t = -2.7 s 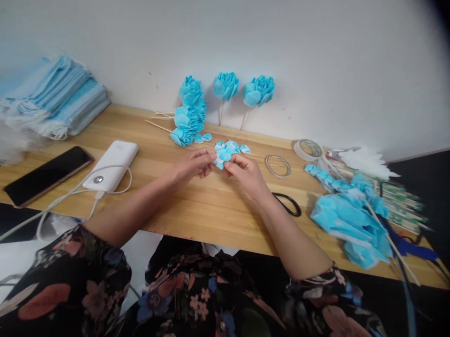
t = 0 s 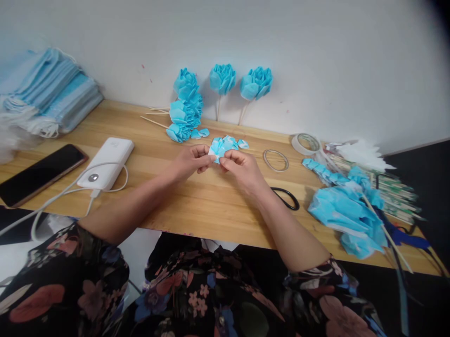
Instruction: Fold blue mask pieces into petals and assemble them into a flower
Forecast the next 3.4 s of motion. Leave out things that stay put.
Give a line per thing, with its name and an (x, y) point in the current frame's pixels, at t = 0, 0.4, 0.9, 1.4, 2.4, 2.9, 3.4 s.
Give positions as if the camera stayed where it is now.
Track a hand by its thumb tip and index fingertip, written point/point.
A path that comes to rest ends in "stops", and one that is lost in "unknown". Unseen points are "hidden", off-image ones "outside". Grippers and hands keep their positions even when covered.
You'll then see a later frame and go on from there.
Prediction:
left hand: (218, 158)/(209, 161) (213, 154)/(209, 157) (213, 157)/(216, 158) (211, 158)/(214, 162) (212, 157)/(212, 163) (211, 158)/(211, 164) (206, 149)/(204, 154)

